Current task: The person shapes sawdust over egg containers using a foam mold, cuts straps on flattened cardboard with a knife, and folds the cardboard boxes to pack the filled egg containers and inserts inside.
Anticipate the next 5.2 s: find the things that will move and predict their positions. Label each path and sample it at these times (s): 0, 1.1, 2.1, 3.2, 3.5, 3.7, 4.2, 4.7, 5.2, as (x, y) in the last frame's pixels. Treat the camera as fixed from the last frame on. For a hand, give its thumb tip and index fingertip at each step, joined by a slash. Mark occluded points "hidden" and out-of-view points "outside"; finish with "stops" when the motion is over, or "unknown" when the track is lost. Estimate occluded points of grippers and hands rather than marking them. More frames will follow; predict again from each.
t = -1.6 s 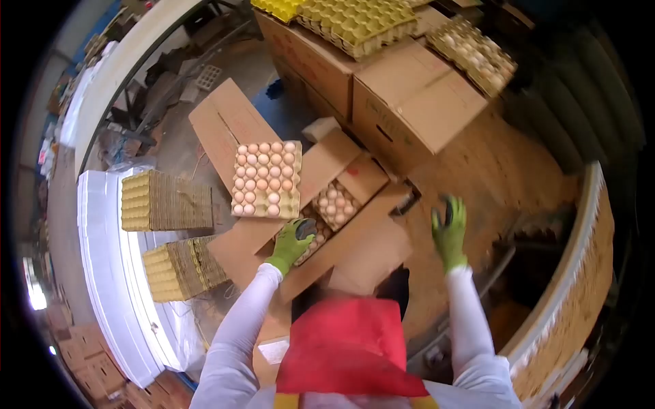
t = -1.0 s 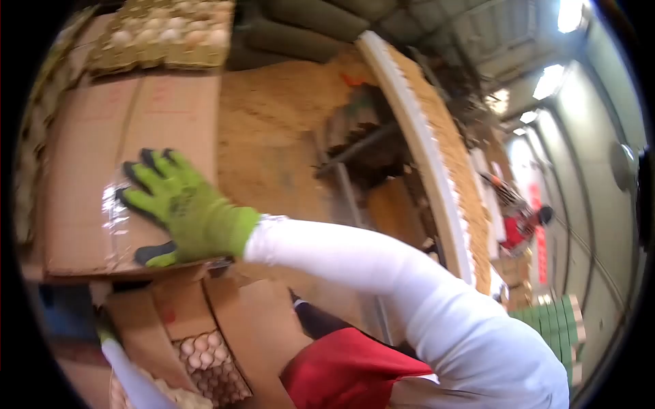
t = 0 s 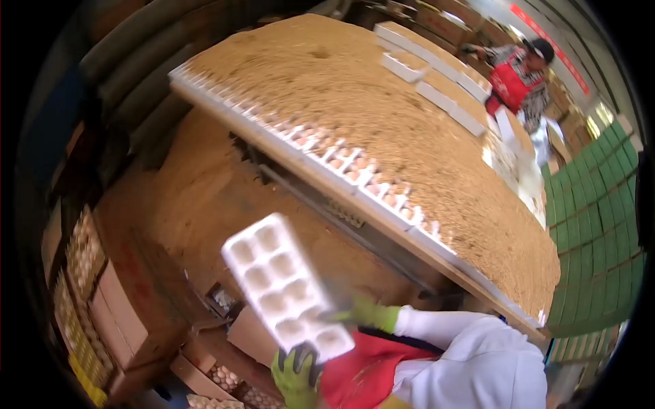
white ten-cell foam mold: (286, 288) (590, 224) (587, 281) (581, 238) (579, 240) (585, 262) (586, 282) (583, 277) (575, 253)
left hand: (321, 367)/(306, 352) (535, 231)/(541, 220) (549, 287)/(552, 286) (526, 246)/(526, 229) (534, 279)/(533, 256) (545, 308)/(548, 287) (517, 262)/(520, 247) (506, 276)/(508, 266) (506, 287)/(512, 272)
right hand: (318, 324)/(312, 284) (533, 264)/(541, 261) (546, 325)/(545, 326) (555, 249)/(566, 239) (540, 254)/(544, 235) (550, 290)/(555, 273) (542, 305)/(552, 295) (552, 296)/(564, 290) (533, 280)/(541, 267)

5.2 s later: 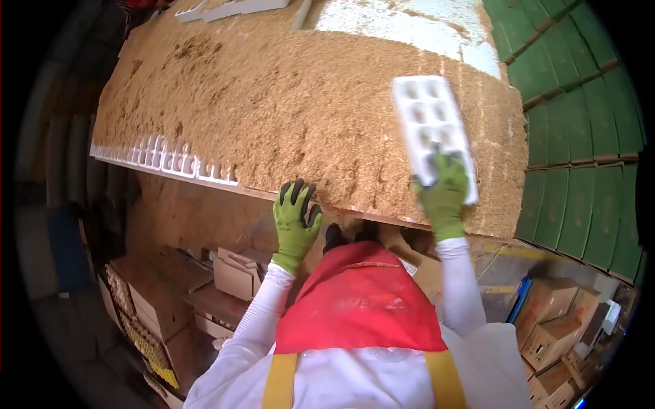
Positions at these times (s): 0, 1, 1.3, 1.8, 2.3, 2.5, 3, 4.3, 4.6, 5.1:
white ten-cell foam mold: (434, 138) (350, 133) (196, 128) (201, 84) (177, 58) (152, 86) (264, 185) (183, 116) (133, 120) (147, 137)
left hand: (316, 212)/(312, 189) (230, 228)/(219, 209) (212, 219)/(196, 204) (194, 183)/(182, 164) (144, 170)/(131, 164) (136, 168)/(134, 160) (122, 171)/(122, 160) (143, 171)/(140, 155) (126, 157)/(125, 148) (109, 174)/(105, 165)
right hand: (413, 181)/(430, 152) (335, 172)/(355, 138) (196, 166)/(196, 136) (200, 119)/(202, 89) (176, 84)/(177, 61) (151, 111)/(148, 98) (258, 196)/(260, 174) (179, 143)/(184, 121) (129, 140)/(134, 124) (150, 158)/(147, 139)

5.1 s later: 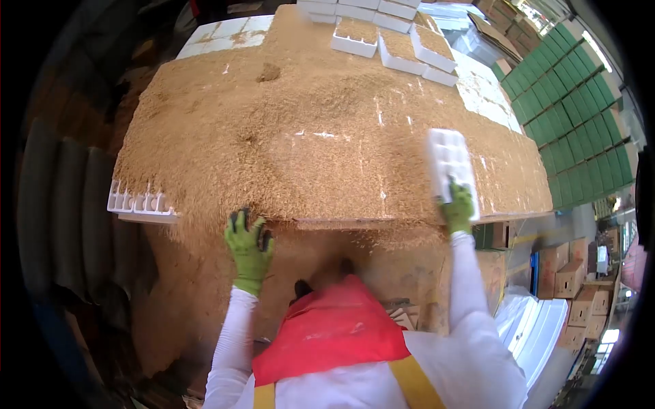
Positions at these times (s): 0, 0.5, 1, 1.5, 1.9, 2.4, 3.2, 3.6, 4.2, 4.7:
white ten-cell foam mold: (452, 174) (414, 94) (256, 82) (426, 125) (424, 109) (233, 58) (287, 100) (187, 126) (163, 164) (131, 143)
left hand: (268, 239)/(263, 221) (273, 210)/(276, 193) (233, 195)/(236, 174) (182, 201)/(181, 183) (252, 194)/(255, 175) (139, 228)/(133, 214) (117, 213)/(107, 205) (122, 213)/(112, 203) (116, 224)/(114, 206) (113, 224)/(113, 204)
right hand: (440, 198)/(453, 176) (396, 107)/(410, 94) (250, 105)/(252, 101) (408, 130)/(424, 115) (410, 126)/(423, 112) (225, 76)/(231, 60) (279, 123)/(287, 95) (183, 158)/(189, 135) (155, 189)/(162, 169) (126, 161)/(131, 144)

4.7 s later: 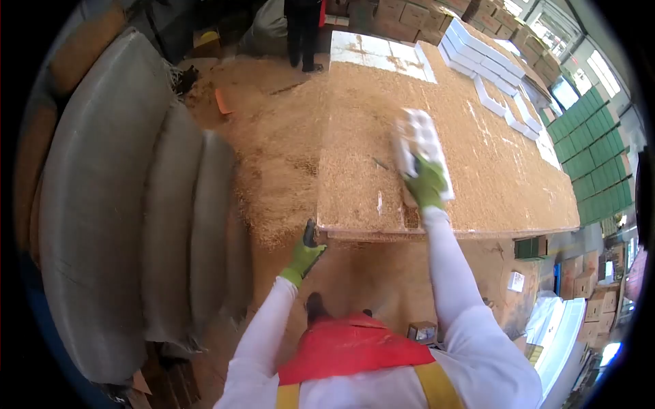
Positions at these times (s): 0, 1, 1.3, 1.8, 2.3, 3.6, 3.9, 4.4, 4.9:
white ten-cell foam mold: (424, 155) (508, 188) (497, 184) (499, 169) (390, 75) (498, 95) (542, 165) (588, 220) (602, 246)
left hand: (324, 246)/(312, 219) (312, 234)/(305, 216) (309, 231)/(306, 217) (313, 217)/(308, 205) (324, 166)/(315, 160) (258, 179)/(259, 175) (328, 170)/(325, 163) (479, 203)/(477, 191) (552, 213)/(553, 207)
right hand: (402, 172)/(413, 155) (439, 203)/(436, 187) (451, 200)/(465, 189) (451, 208)/(463, 191) (348, 116)/(354, 105) (447, 156)/(454, 141) (471, 192)/(477, 183) (526, 216)/(528, 205) (572, 215)/(569, 208)

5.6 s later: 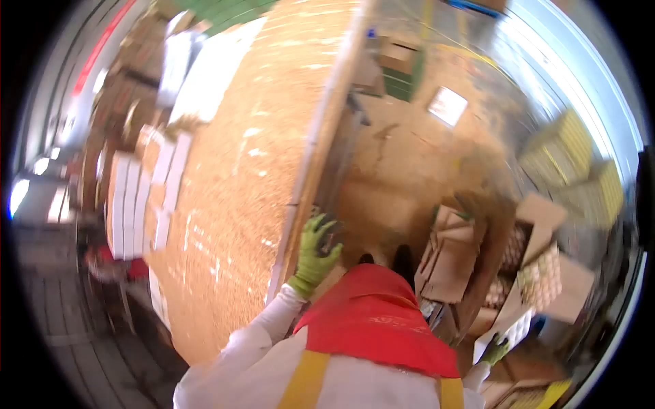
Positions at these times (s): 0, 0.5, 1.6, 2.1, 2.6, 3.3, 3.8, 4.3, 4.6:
row of sawdust-filled foam egg containers: hidden (292, 44) (311, 27) (310, 37) (312, 33) (225, 209) (207, 245) (173, 117) (173, 117)
left hand: (338, 247)/(334, 225) (310, 207)/(314, 197) (318, 72)/(330, 64) (309, 52)/(319, 64) (307, 34)/(313, 43) (218, 257)/(227, 252) (194, 294)/(207, 309) (144, 92)/(140, 91) (202, 17)/(196, 19)
right hand: (496, 335)/(508, 335) (394, 145)/(408, 129) outside outside/(327, 10) outside (223, 140)/(227, 146) (214, 217)/(225, 219) (265, 58)/(267, 63) (287, 6)/(288, 3)

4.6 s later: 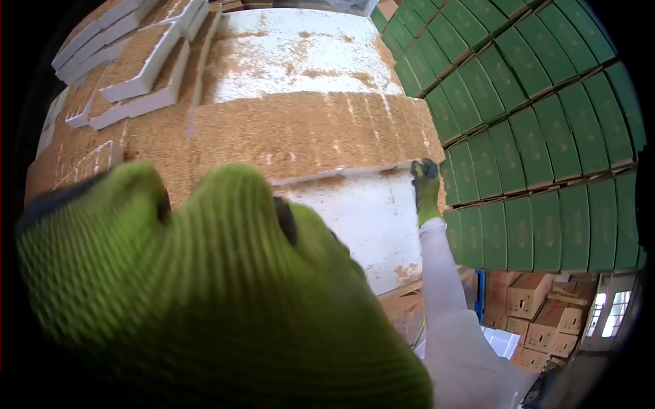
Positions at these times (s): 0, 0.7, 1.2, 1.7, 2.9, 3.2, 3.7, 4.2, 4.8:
row of sawdust-filled foam egg containers: (353, 131) (348, 138) (348, 136) (347, 136) (353, 159) (244, 165) (69, 207) (71, 206) (62, 208)
single sawdust-filled foam egg container: (230, 133) (230, 133) (230, 133) (230, 133) (230, 133) (230, 133) (230, 133) (230, 133) (229, 156)
left hand: (253, 246)/(221, 256) (319, 163)/(320, 171) (310, 162)/(314, 166) (310, 157)/(308, 164) (323, 194)/(314, 200) (158, 250)/(169, 236) (41, 264)/(49, 257) (41, 268)/(54, 278) (158, 349)/(158, 343)
right hand: (416, 164)/(421, 160) (431, 151)/(431, 150) (429, 153)/(426, 156) (424, 152)/(421, 157) (439, 187)/(419, 180) (363, 207)/(355, 187) (59, 227)/(72, 214) (239, 164)/(261, 155) (256, 169)/(278, 154)

